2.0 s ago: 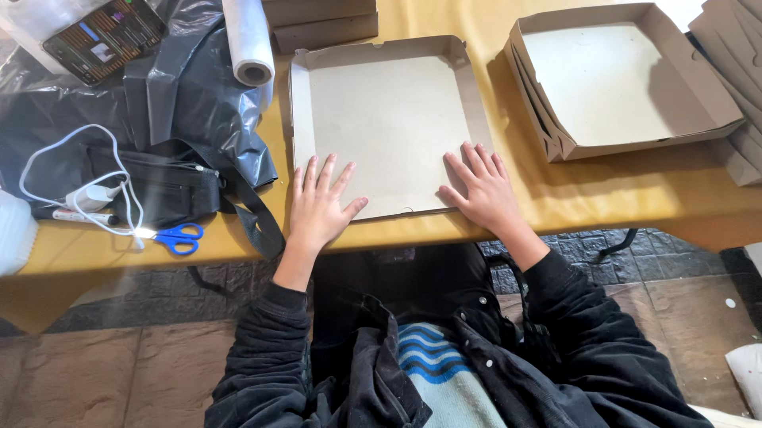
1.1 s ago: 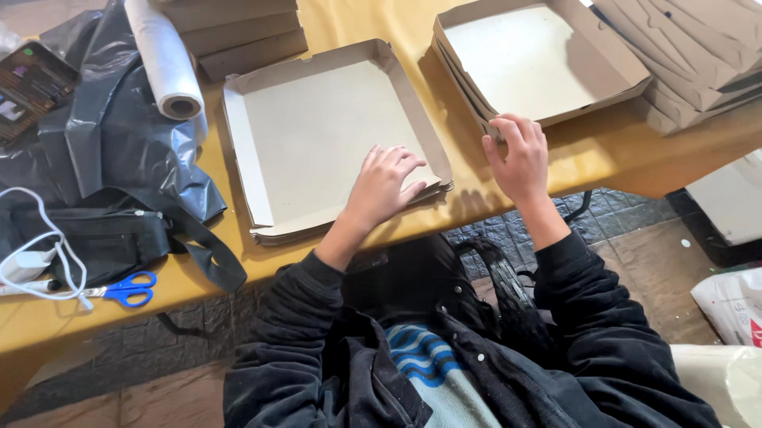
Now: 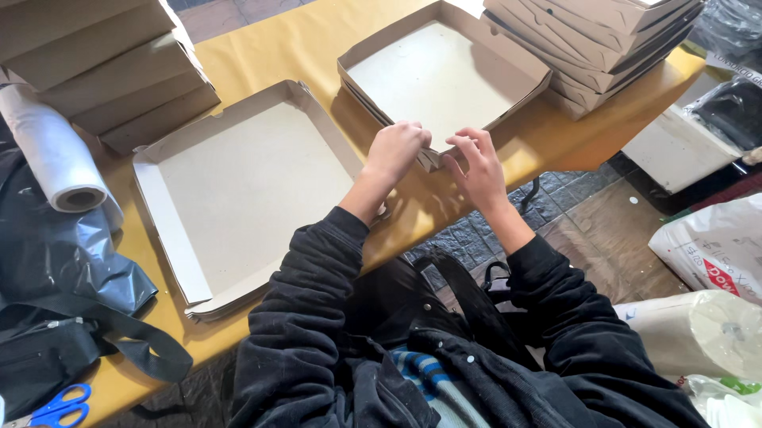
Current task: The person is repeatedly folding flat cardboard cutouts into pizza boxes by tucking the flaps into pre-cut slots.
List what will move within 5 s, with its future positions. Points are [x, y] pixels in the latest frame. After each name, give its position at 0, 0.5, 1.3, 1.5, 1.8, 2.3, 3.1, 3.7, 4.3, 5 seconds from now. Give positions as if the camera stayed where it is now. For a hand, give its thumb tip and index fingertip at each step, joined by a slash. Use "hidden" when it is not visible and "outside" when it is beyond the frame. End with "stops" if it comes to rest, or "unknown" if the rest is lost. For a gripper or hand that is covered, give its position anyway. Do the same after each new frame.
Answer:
brown cardboard pizza box tray: [442, 76] [441, 75] [443, 79] [444, 81] [443, 80] [441, 79] [409, 95] [382, 124] [256, 171] [244, 209]
left hand: [416, 138]/[419, 149] [424, 137]/[431, 139] [414, 136]/[416, 139] [413, 137]/[414, 141] [421, 132]/[422, 133] [416, 129]/[420, 131] [430, 162]/[389, 131] [341, 239]/[309, 210] [236, 303]/[201, 286] [217, 312]/[200, 294]
right hand: [445, 155]/[448, 139] [444, 160]/[449, 145] [439, 169]/[447, 151] [438, 169]/[448, 151] [443, 169]/[459, 147] [447, 165]/[461, 147] [464, 153]/[471, 140] [527, 134]/[511, 115] [416, 172]/[413, 149] [365, 211]/[366, 186]

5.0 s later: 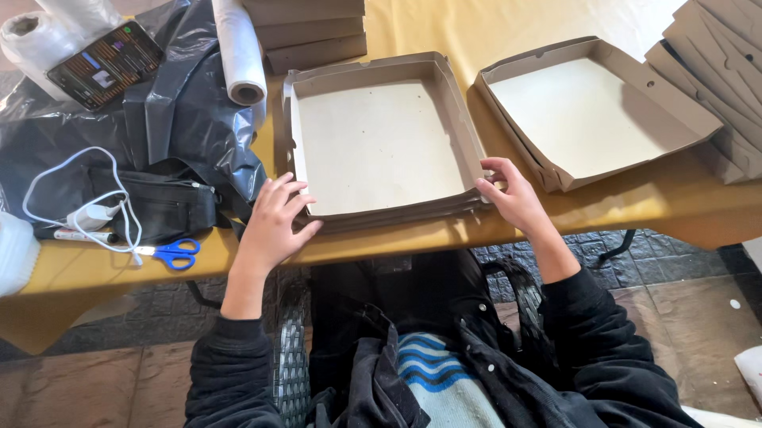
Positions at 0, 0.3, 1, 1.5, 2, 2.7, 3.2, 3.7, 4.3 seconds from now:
brown cardboard pizza box tray: [381, 140] [382, 138] [380, 138] [378, 139] [391, 137] [415, 143] [422, 142] [421, 144] [429, 141]
left hand: [319, 222]/[312, 202] [382, 208]/[378, 194] [471, 187]/[474, 179] [469, 190]/[470, 179] [365, 213]/[370, 203] [429, 231]/[426, 225] [469, 254]/[481, 212] [481, 239]/[495, 208] [489, 215]/[496, 211]
right hand: [476, 185]/[484, 164] [483, 182]/[485, 164] [485, 191]/[484, 181] [488, 187]/[488, 182] [506, 181]/[507, 176] [498, 184]/[510, 163] [497, 203]/[501, 176] [490, 220]/[499, 189] [499, 211]/[515, 175]

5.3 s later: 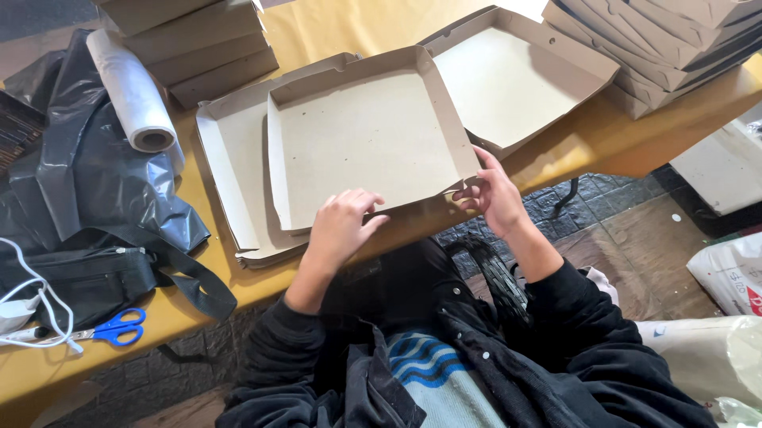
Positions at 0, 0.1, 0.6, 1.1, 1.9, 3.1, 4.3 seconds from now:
brown cardboard pizza box tray: [367, 140] [371, 137] [356, 134] [362, 130] [385, 150] [383, 134] [372, 141]
left hand: [384, 220]/[382, 206] [367, 230]/[365, 215] [358, 230]/[375, 205] [379, 212]/[397, 194] [413, 247]/[421, 237] [399, 215]/[393, 212] [302, 235]/[308, 245]
right hand: [480, 173]/[471, 145] [487, 164]/[476, 140] [484, 155]/[494, 131] [444, 183]/[467, 148] [460, 172]/[481, 139] [475, 186]/[479, 146] [451, 169]/[453, 150]

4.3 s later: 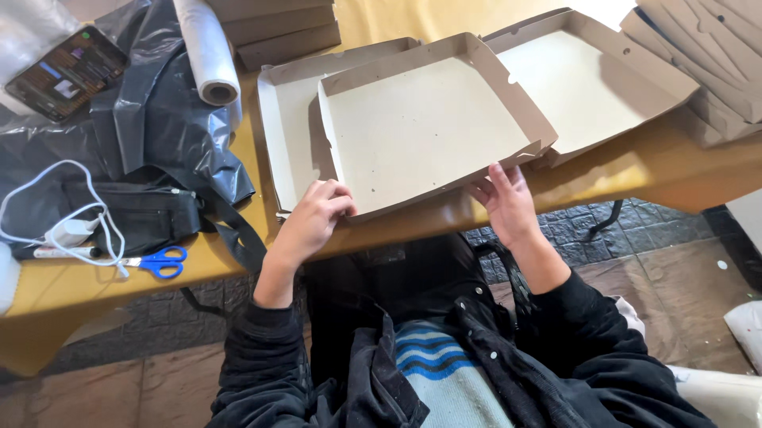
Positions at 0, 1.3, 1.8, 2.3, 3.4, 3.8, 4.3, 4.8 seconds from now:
brown cardboard pizza box tray: [426, 128] [408, 133] [388, 136] [360, 131] [352, 132] [350, 131] [354, 131] [360, 136]
left hand: [343, 209]/[347, 219] [368, 220]/[367, 203] [343, 198]/[338, 181] [338, 204]/[314, 178] [343, 199]/[321, 173] [351, 213]/[325, 184] [350, 213]/[327, 183] [425, 195]/[424, 176]
right hand: [499, 169]/[503, 151] [461, 199]/[462, 171] [482, 160]/[473, 125] [449, 136]/[450, 107] [424, 183]/[421, 153] [420, 192]/[416, 162] [423, 188]/[420, 162] [511, 161]/[515, 144]

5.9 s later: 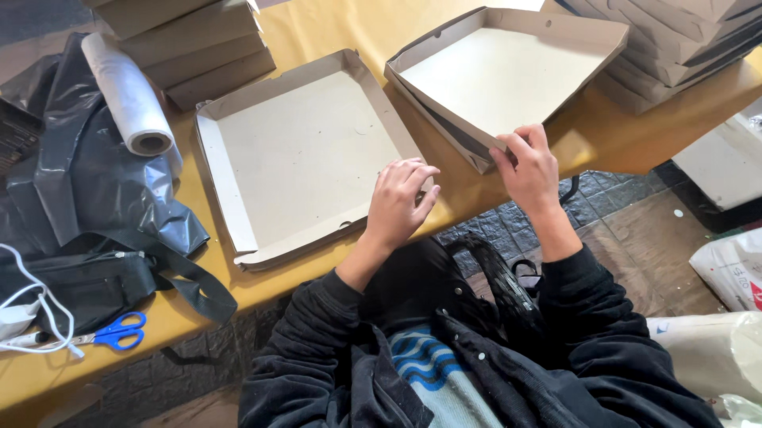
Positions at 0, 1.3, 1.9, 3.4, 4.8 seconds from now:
brown cardboard pizza box tray: [506, 74] [389, 68] [307, 160] [316, 163] [333, 139]
left hand: [437, 189]/[439, 170] [406, 194]/[407, 179] [406, 186]/[406, 169] [308, 275]/[314, 263] [400, 210]/[404, 202]
right hand: [492, 150]/[500, 141] [444, 161]/[446, 154] [407, 197]/[405, 181] [438, 159]/[436, 147] [410, 212]/[411, 199]

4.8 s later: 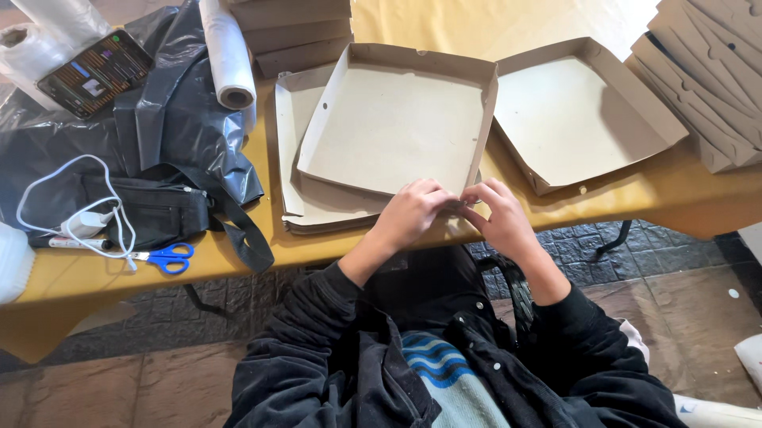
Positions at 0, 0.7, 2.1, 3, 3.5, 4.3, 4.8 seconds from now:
brown cardboard pizza box tray: [401, 125] [400, 126] [396, 127] [418, 128] [414, 134] [405, 151] [403, 147]
left hand: [448, 206]/[454, 200] [428, 199]/[424, 197] [444, 200]/[433, 201] [366, 194]/[357, 195] [387, 226]/[385, 224] [429, 237]/[447, 238] [430, 234]/[437, 227]
right hand: [457, 210]/[462, 198] [460, 209]/[464, 198] [448, 215]/[449, 208] [511, 190]/[514, 181] [509, 182]/[532, 150] [467, 205]/[476, 178] [431, 250]/[438, 218]

